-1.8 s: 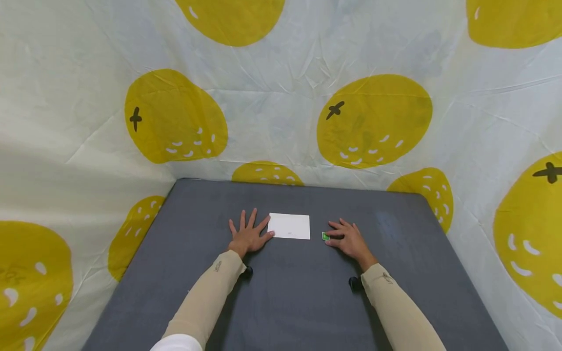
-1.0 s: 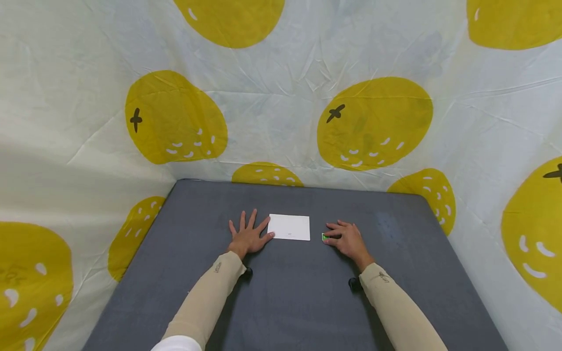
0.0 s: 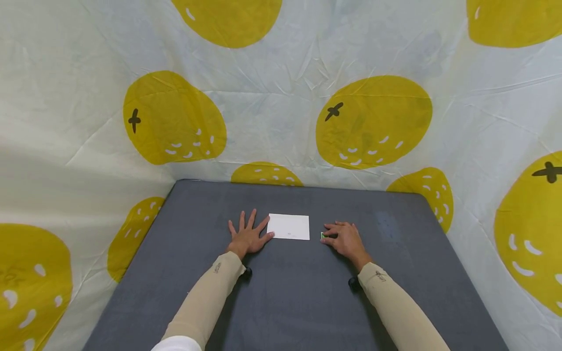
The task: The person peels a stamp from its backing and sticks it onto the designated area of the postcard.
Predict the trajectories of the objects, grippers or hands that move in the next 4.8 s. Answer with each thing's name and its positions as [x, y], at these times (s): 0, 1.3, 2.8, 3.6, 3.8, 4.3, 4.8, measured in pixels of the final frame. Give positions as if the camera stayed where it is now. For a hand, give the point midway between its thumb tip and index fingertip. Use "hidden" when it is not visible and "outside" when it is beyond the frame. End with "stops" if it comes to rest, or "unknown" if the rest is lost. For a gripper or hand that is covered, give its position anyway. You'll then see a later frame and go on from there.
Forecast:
small green postage stamp: [324, 236] [322, 233] [316, 223] [310, 218] [308, 218] [306, 217] [304, 215]
right hand: [329, 240] [328, 233] [321, 223] [317, 218] [315, 218] [313, 216] [310, 214]

